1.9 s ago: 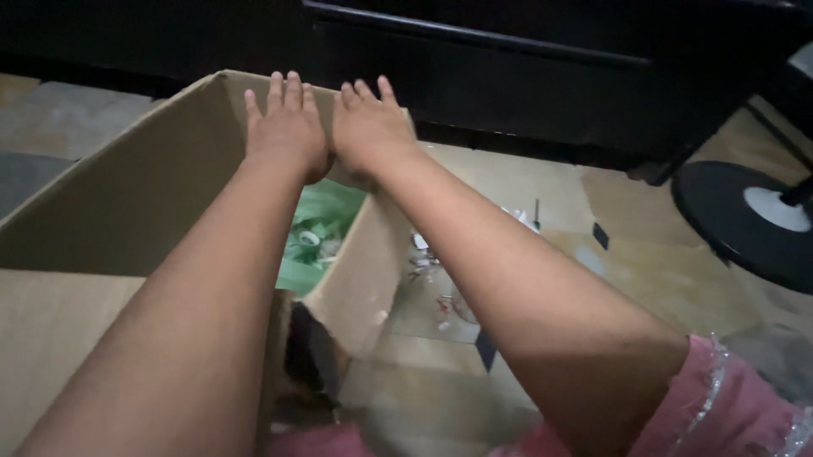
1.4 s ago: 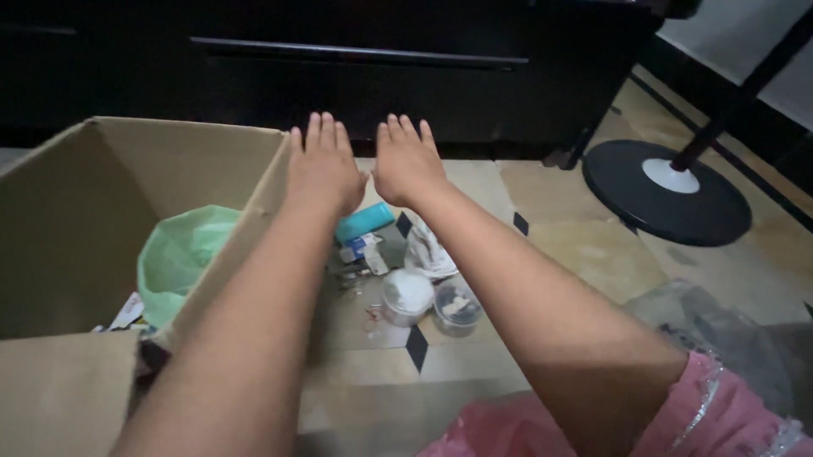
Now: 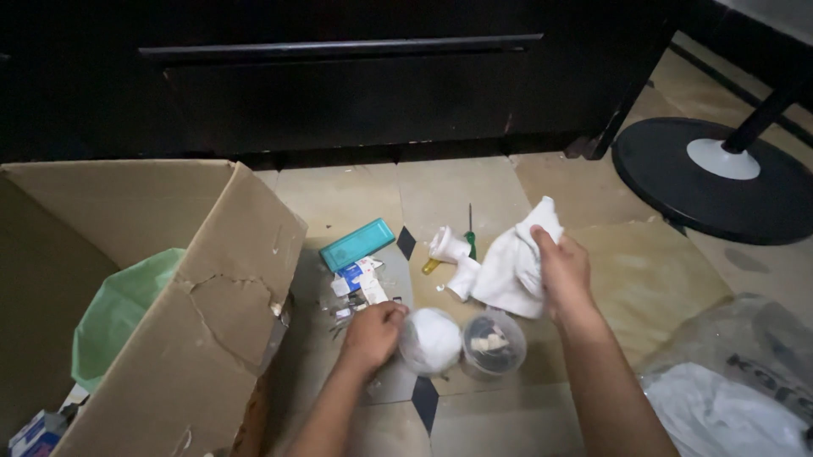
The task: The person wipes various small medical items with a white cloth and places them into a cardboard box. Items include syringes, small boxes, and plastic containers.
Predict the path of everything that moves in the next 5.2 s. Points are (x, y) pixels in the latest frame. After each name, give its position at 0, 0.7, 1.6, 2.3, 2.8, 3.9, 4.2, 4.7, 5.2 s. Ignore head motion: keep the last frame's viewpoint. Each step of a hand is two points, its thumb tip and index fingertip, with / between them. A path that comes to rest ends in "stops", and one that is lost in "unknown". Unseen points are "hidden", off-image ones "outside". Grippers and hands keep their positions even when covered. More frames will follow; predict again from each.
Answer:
white cloth: (518, 264) (528, 265) (515, 288) (503, 273) (469, 305) (468, 281) (457, 289) (467, 307) (501, 273)
yellow screwdriver: (432, 265) (432, 265) (432, 265) (444, 229) (498, 229) (453, 249) (431, 255) (437, 259) (427, 263)
white plastic bulb holder: (447, 245) (455, 238) (418, 300) (433, 289) stops
left hand: (401, 308)/(406, 307) (451, 255)/(438, 233) (409, 264)/(407, 256) (441, 248)/(432, 248) (462, 287)/(472, 269) (441, 238)/(455, 228) (423, 227)/(430, 233) (432, 245)/(443, 250) (439, 254)/(431, 254)
right hand: (535, 233)/(531, 240) (547, 238)/(555, 237) (522, 251)/(520, 258) (512, 238)/(511, 244) (465, 273)/(462, 259) (450, 275)/(468, 285) (440, 300)/(452, 285) (461, 259)/(459, 289) (507, 258)/(493, 253)

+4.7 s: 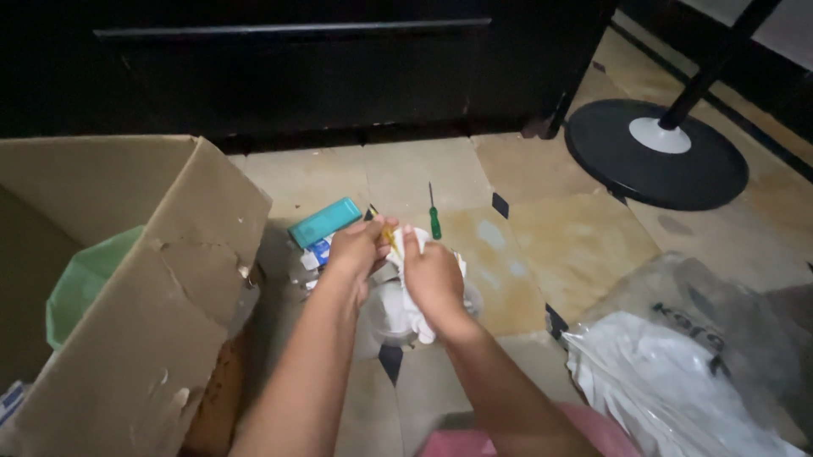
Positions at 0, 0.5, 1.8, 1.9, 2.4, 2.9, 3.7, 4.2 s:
white cloth: (413, 273) (442, 241) (419, 262) (433, 249) (424, 245) (457, 244) (448, 248) (446, 249)
yellow screwdriver: (387, 234) (377, 237) (410, 253) (420, 261) (415, 256) (456, 269) (436, 265) (448, 273)
left hand: (383, 220)/(394, 226) (387, 228)/(382, 229) (406, 250)/(404, 246) (416, 259)/(419, 252) (406, 254)/(405, 246) (455, 284)/(438, 260) (433, 288)/(409, 270) (449, 284)/(451, 299)
right hand: (408, 232)/(410, 261) (449, 229)/(439, 227) (425, 238)/(408, 246) (438, 238)/(422, 242) (417, 239)/(398, 240) (482, 221)/(465, 230) (466, 221)/(444, 231) (473, 227)/(455, 237)

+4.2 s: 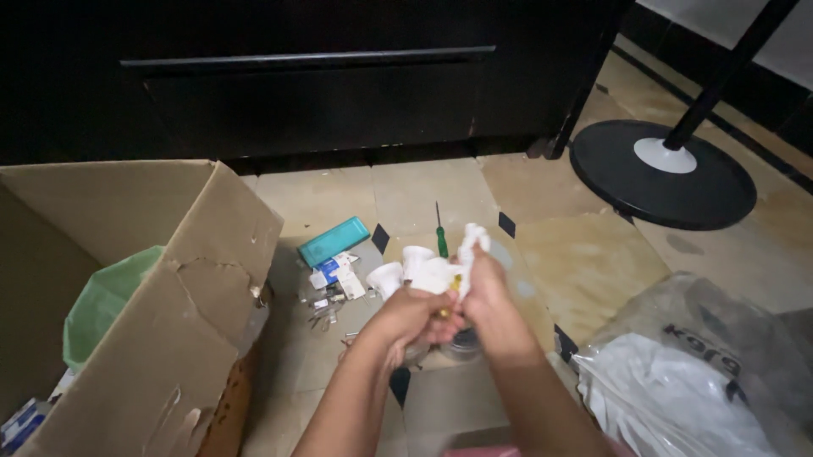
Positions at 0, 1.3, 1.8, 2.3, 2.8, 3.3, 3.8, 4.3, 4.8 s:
white cloth: (452, 263) (428, 261) (433, 265) (425, 277) (410, 257) (424, 243) (421, 288) (420, 298) (424, 313)
yellow screwdriver: (453, 287) (441, 229) (444, 241) (412, 255) (406, 266) (424, 257) (407, 251) (391, 245) (392, 253)
left hand: (455, 298)/(457, 313) (416, 257)/(413, 277) (408, 247)/(421, 271) (411, 268)/(395, 261) (407, 267)/(396, 283) (433, 271)/(413, 277) (419, 287)/(375, 286) (361, 235)/(361, 232) (383, 244)/(387, 248)
right hand: (479, 241)/(461, 250) (436, 234)/(402, 244) (442, 226)/(402, 240) (430, 237)/(404, 248) (429, 253)/(408, 260) (442, 239)/(420, 244) (443, 242)/(420, 249) (428, 253)/(408, 253) (422, 250)/(410, 275)

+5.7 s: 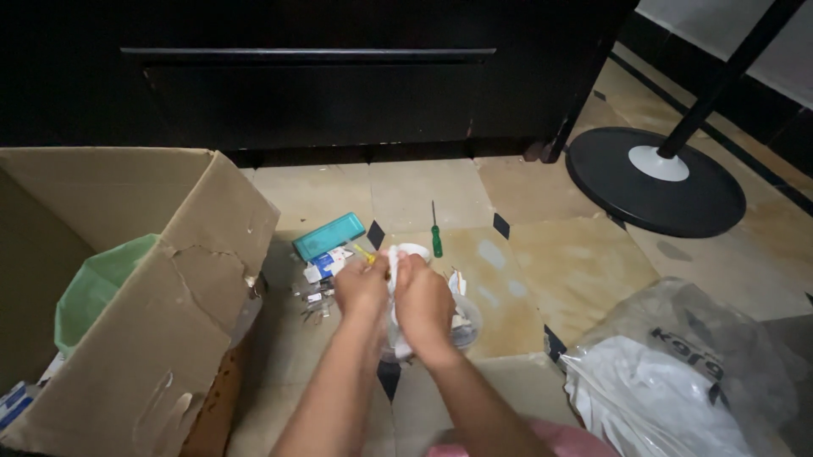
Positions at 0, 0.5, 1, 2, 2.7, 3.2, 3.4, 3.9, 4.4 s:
white cloth: (396, 292) (423, 238) (441, 246) (401, 268) (405, 271) (409, 274) (449, 269) (404, 308) (409, 295)
yellow screwdriver: (367, 255) (387, 272) (393, 280) (383, 268) (413, 275) (432, 279) (439, 280) (401, 244) (360, 229)
left hand: (382, 257)/(378, 269) (396, 284)/(382, 278) (374, 289)/(380, 279) (378, 279)/(382, 269) (393, 264)/(391, 271) (405, 281)/(402, 280) (430, 293)/(427, 290) (390, 244)/(392, 237) (352, 204)/(354, 207)
right hand: (403, 261)/(404, 279) (417, 244)/(417, 234) (454, 234)/(450, 238) (419, 249)/(416, 248) (413, 258)/(403, 258) (426, 256)/(407, 260) (471, 240)/(441, 245) (416, 240)/(405, 273) (406, 257)/(406, 267)

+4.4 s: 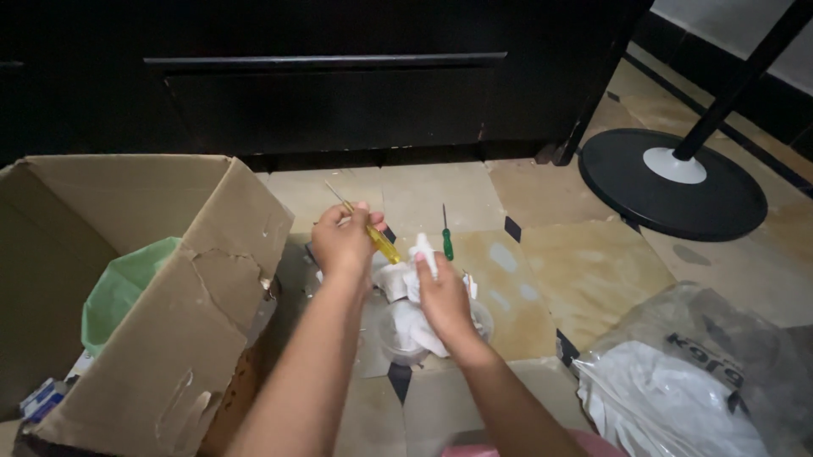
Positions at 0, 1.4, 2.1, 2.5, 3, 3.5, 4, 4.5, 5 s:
yellow screwdriver: (373, 232) (85, 219) (128, 265) (115, 286) (166, 346) stops
left hand: (365, 208)/(367, 211) (136, 305)/(146, 281) (145, 308)/(152, 295) (134, 308)/(144, 297) (130, 311)/(142, 301) (133, 283)/(137, 275) (125, 280)/(141, 258) (124, 239)/(83, 161) (118, 255)/(94, 174)
right hand: (419, 260)/(419, 270) (127, 182)/(125, 154) (151, 229)/(142, 226) (147, 266)/(139, 263) (174, 276)/(160, 275) (174, 275)/(170, 282) (174, 279)/(176, 271) (124, 210)/(110, 147) (157, 224)/(139, 151)

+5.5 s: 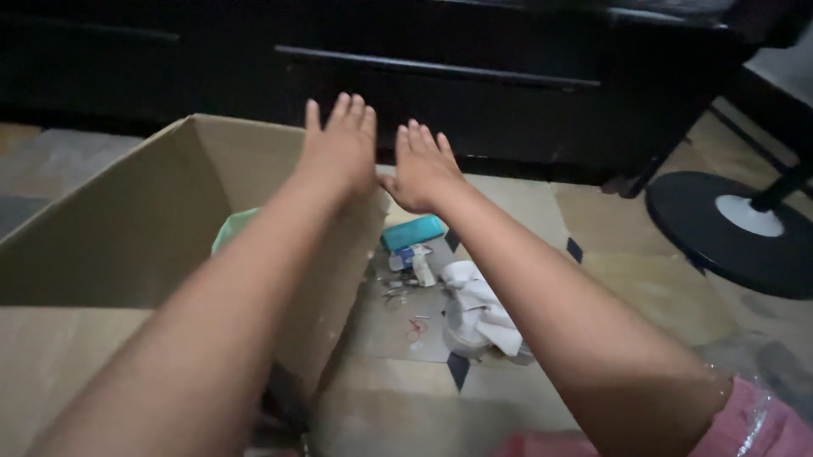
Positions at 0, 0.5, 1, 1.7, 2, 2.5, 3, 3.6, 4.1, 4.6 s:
white cloth: (483, 308) (483, 308) (498, 308) (569, 296) (591, 288) (586, 277) (550, 280) (524, 297) (535, 361) (530, 313)
green screwdriver: (510, 245) (510, 245) (510, 245) (510, 245) (510, 245) (520, 242) (553, 242) (527, 237) (520, 268) (497, 266)
left hand: (374, 177)/(367, 105) (450, 295)/(451, 254) (487, 315)/(475, 264) (501, 275)/(495, 277) (515, 258)/(506, 256) (526, 253)/(519, 258) (545, 277)/(533, 281) (530, 272)/(498, 282) (553, 258)/(535, 267) (522, 276)/(502, 283)
right hand: (380, 179)/(405, 126) (479, 281)/(495, 244) (491, 299)/(501, 280) (575, 270)/(576, 272) (599, 270)/(599, 262) (619, 256)/(598, 251) (549, 260)/(543, 256) (519, 257)/(505, 259) (556, 275)/(525, 300) (530, 325)/(534, 297)

